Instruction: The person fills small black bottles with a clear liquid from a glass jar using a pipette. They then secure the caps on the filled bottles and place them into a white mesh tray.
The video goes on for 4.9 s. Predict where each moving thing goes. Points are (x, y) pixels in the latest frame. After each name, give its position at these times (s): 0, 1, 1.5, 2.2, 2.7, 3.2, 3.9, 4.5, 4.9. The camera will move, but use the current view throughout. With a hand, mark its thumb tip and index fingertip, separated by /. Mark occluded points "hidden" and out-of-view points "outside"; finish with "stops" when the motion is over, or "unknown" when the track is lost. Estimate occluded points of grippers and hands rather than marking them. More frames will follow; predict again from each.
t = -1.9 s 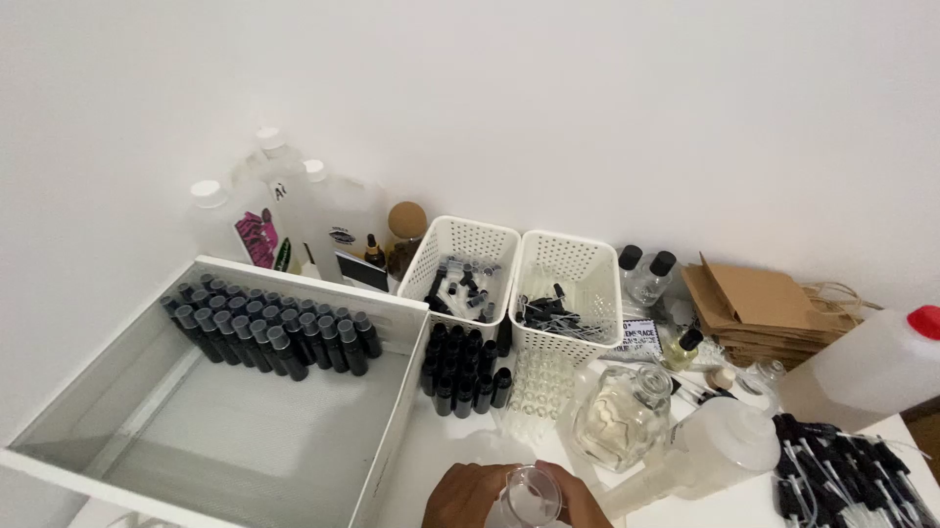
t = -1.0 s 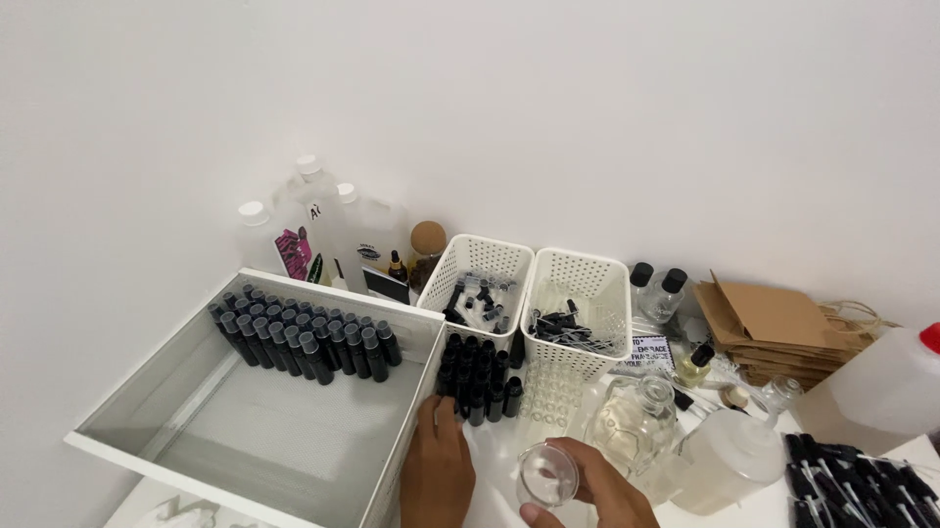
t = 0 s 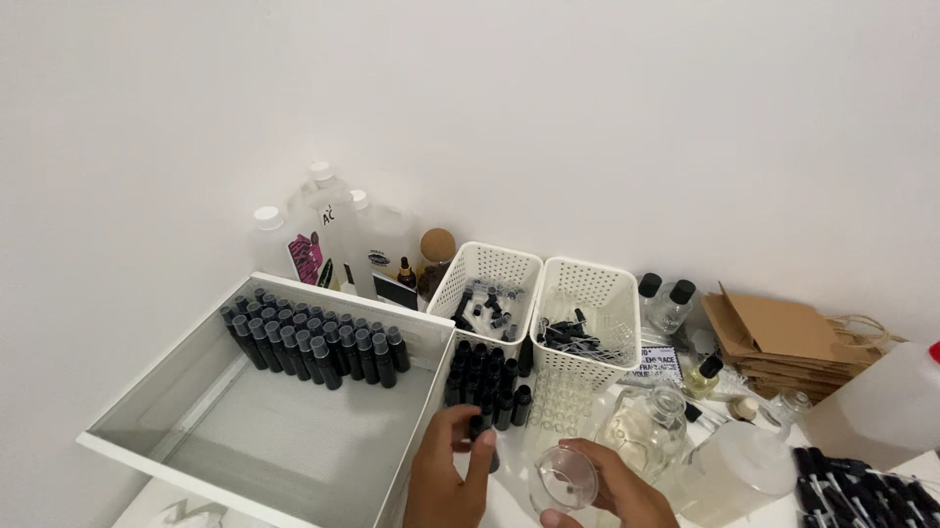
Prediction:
small clear glass beaker: (564, 481) (630, 368) (619, 364) (608, 365) (605, 365) (598, 364) stops
small black bottle: (483, 443) (520, 366) (540, 386) (542, 389) (538, 390) stops
left hand: (486, 433)/(478, 410) (531, 388)/(552, 357) (562, 408)/(562, 374) (562, 410)/(566, 376) stops
right hand: (541, 509)/(563, 444) (635, 395)/(627, 330) (630, 393)/(613, 329) (629, 387)/(596, 328) (633, 387)/(591, 328) (627, 385)/(583, 328) stops

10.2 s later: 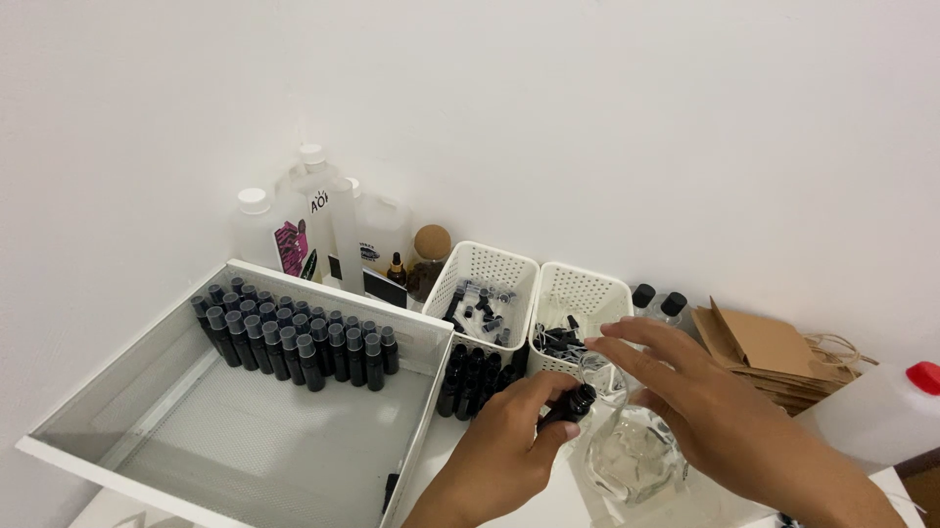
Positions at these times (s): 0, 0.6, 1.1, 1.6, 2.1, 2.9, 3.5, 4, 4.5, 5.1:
small clear glass beaker: (611, 377) (611, 378) (610, 379) (610, 380) (607, 384) (606, 389) (689, 425) hidden hidden hidden
small black bottle: (567, 408) (566, 409) (566, 410) (566, 411) (566, 412) (566, 413) (556, 397) (556, 389) (554, 394) (559, 401)
left hand: (569, 424)/(578, 389) (570, 425)/(576, 385) (571, 426)/(578, 387) (569, 425)/(578, 390) (570, 428)/(576, 392) (567, 427)/(579, 396) (564, 411)/(561, 369) (561, 404)/(556, 363) (563, 409)/(554, 369) (569, 414)/(560, 374)
right hand: (645, 397)/(590, 345) (644, 398)/(591, 346) (643, 399)/(590, 349) (651, 400)/(588, 353) (657, 401)/(591, 356) (701, 409)/(585, 363) (653, 460)/(673, 393) unknown

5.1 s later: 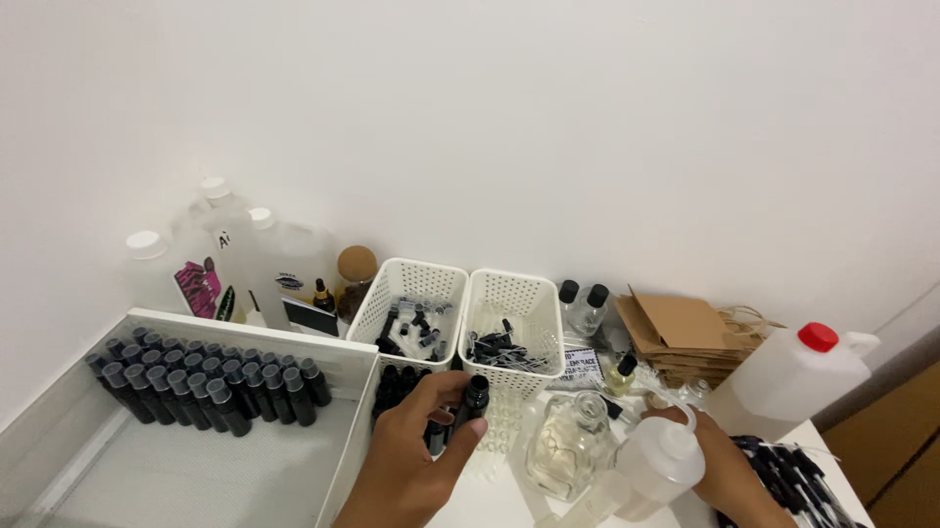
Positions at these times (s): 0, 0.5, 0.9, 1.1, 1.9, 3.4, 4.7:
small black bottle: (470, 408) (465, 404) (462, 402) (463, 402) (473, 420) (467, 430) (473, 424)
black spray pump with dip tube: hidden hidden hidden hidden (716, 379) (557, 370) (528, 396)
left hand: (479, 419)/(472, 380) (473, 419)/(466, 375) (470, 418)/(465, 375) (470, 420)/(467, 375) (481, 438)/(484, 392) (480, 442)/(488, 397) (491, 437)/(487, 383)
right hand: (655, 452)/(643, 420) (639, 450)/(635, 410) (650, 433)/(646, 421) (691, 406)/(684, 395) (627, 367)/(673, 357) (554, 369)/(543, 360) (491, 379)/(529, 436)

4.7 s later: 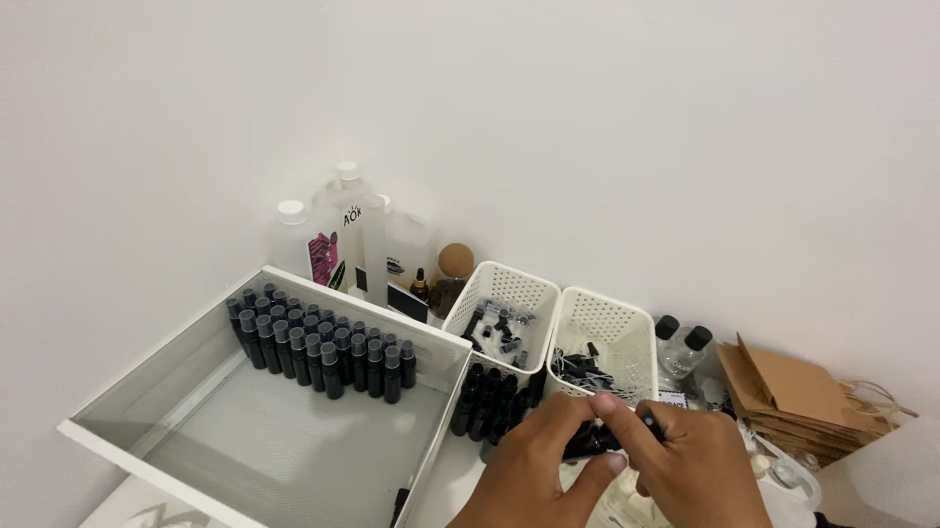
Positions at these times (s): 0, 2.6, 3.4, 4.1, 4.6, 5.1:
small black bottle: (585, 441) (638, 461) (699, 410) (718, 426) (720, 429) (759, 453)
black spray pump with dip tube: (642, 427) (667, 446) (771, 418) stops
left hand: (613, 459)/(609, 404) (638, 481)/(631, 452) (604, 402)/(617, 329) (501, 339)/(497, 326) (502, 323)/(503, 316) (628, 357)/(624, 344)
right hand: (604, 401)/(637, 468) (646, 466)/(620, 432) (736, 424)/(727, 390) (748, 425)/(745, 394) (749, 428)/(748, 394) (783, 440)/(745, 401)

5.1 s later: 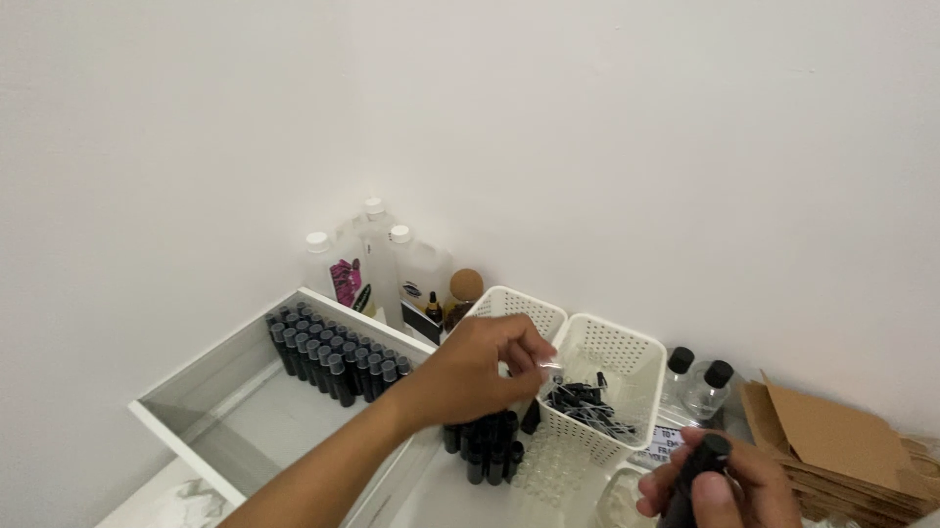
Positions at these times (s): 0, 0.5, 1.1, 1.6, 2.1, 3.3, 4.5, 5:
small black bottle: (690, 491) (638, 483) (606, 510) hidden hidden (352, 396) stops
black spray pump with dip tube: (711, 452) (630, 452) (581, 485) hidden hidden hidden hidden hidden
small clear plastic cap: (548, 368) (515, 402) (558, 481) hidden hidden (348, 371) stops
left hand: (547, 378)/(546, 365) (511, 410)/(528, 390) (566, 488)/(557, 445) outside/(621, 515) outside (345, 385)/(347, 366) unknown
right hand: (710, 478)/(688, 436) (635, 479)/(624, 443) (587, 489)/(570, 465) unknown

